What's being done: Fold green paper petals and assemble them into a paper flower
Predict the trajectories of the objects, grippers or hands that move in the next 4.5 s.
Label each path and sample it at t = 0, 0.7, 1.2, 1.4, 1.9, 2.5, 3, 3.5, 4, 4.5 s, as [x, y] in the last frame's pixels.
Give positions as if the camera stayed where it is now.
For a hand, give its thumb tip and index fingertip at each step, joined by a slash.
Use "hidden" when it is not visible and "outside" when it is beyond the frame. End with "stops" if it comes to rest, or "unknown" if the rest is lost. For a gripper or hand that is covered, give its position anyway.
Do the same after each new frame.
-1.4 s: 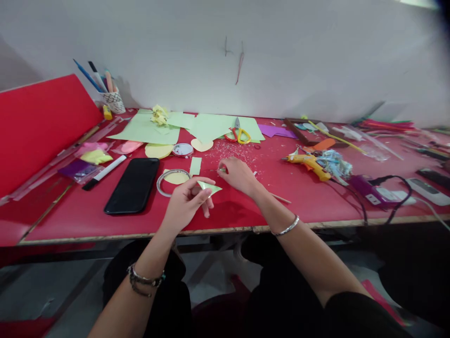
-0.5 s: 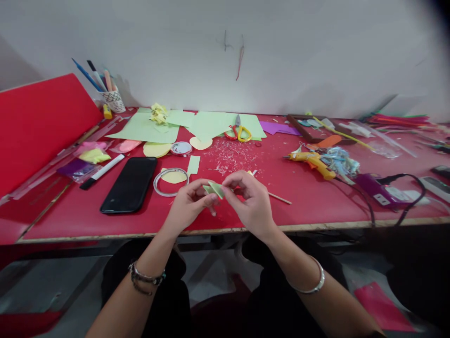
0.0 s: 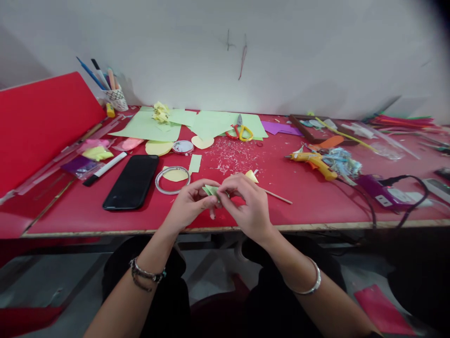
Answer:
folded green paper petals: [211, 191] [211, 192] [212, 191] [212, 191] [215, 189] [218, 193] [219, 192] [219, 195] stops
left hand: [220, 199]/[221, 189] [219, 197]/[224, 200] [220, 195]/[224, 202] [222, 195]/[226, 203] [219, 192]/[226, 181] [216, 188]/[225, 185] [219, 189]/[224, 184] [218, 192]/[221, 194] [221, 195]/[223, 194] [219, 199]/[224, 201]
right hand: [222, 192]/[220, 197] [222, 196]/[215, 200] [223, 194]/[219, 198] [224, 193]/[220, 197] [225, 193]/[223, 195] [228, 193]/[223, 197] [226, 193]/[223, 189] [225, 192]/[212, 186] [224, 193]/[218, 193] [224, 198]/[220, 197]

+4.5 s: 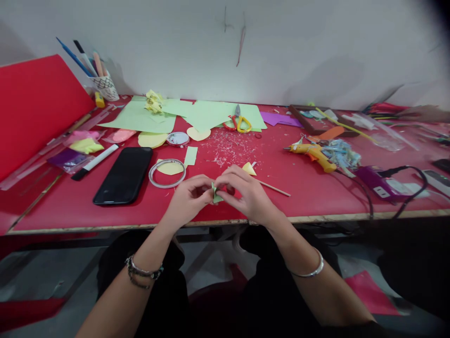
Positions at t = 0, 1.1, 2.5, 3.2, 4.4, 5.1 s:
left hand: [215, 192]/[220, 194] [215, 191]/[221, 180] [208, 183]/[211, 173] [209, 183]/[213, 175] [213, 183]/[213, 186] [214, 183]/[218, 184]
right hand: [220, 192]/[215, 191] [219, 193]/[216, 192] [227, 185]/[223, 174] [222, 184]/[214, 175] [219, 186]/[213, 186] [221, 184]/[213, 185]

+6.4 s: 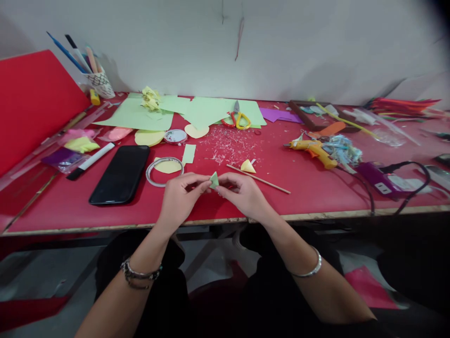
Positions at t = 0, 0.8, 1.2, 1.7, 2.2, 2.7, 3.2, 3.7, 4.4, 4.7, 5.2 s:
folded green paper petals: [214, 181] [215, 182] [215, 181] [215, 192] [215, 190] [216, 188] [223, 186] stops
thin wooden stick: [258, 178] [258, 178] [258, 178] [256, 177] [256, 178] [251, 177] [234, 182] [231, 186] [227, 188] hidden hidden
left hand: [211, 182]/[213, 181] [213, 183]/[212, 180] [211, 180]/[213, 177] [211, 187]/[216, 182] [222, 193]/[221, 182] [221, 195]/[220, 182] [219, 194]/[221, 182] [220, 196]/[219, 188] [219, 193]/[217, 190] [218, 193]/[217, 192] [220, 192]/[218, 193]
right hand: [215, 188]/[211, 186] [221, 188]/[217, 192] [224, 190]/[222, 203] [252, 176]/[253, 178] [260, 178]/[259, 181] [255, 179]/[253, 181] [237, 182]/[228, 184] [234, 186]/[225, 187] [231, 191]/[224, 193] stops

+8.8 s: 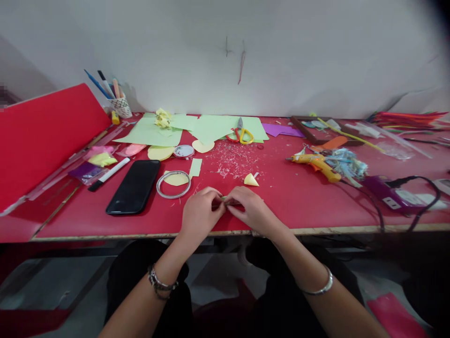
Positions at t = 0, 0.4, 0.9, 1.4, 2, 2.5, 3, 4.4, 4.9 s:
left hand: [221, 204]/[222, 203] [220, 203]/[221, 203] [221, 205]/[220, 206] [222, 204]/[221, 204] [222, 202]/[220, 202] [223, 201]/[219, 202] [223, 200]/[219, 201] [223, 197]/[219, 196] [224, 194]/[221, 194]
right hand: [228, 206]/[226, 207] [227, 204]/[225, 207] [228, 205]/[227, 207] [229, 205]/[227, 208] [227, 202]/[223, 205] [228, 201]/[224, 203] [226, 200]/[223, 203] [229, 195]/[224, 198] [226, 194]/[224, 197]

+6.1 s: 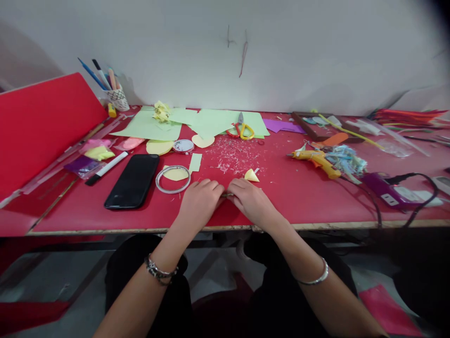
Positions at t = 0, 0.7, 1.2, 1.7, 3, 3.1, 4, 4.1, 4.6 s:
folded green paper petals: [226, 194] [228, 193] [226, 192] [218, 193] [226, 185] [226, 187] [221, 198] stops
thin wooden stick: hidden hidden hidden [260, 169] [278, 157] stops
left hand: [222, 195]/[218, 196] [221, 193]/[219, 197] [224, 194]/[219, 192] [217, 197]/[213, 187] [222, 193]/[222, 193] [221, 193]/[221, 194] [210, 193]/[217, 197] stops
right hand: [232, 194]/[227, 199] [233, 192]/[232, 198] [235, 192]/[228, 195] [271, 173]/[264, 173] [224, 192]/[218, 186] [225, 192]/[219, 185] [232, 198]/[222, 195] [232, 197]/[222, 195] [232, 202]/[224, 191]

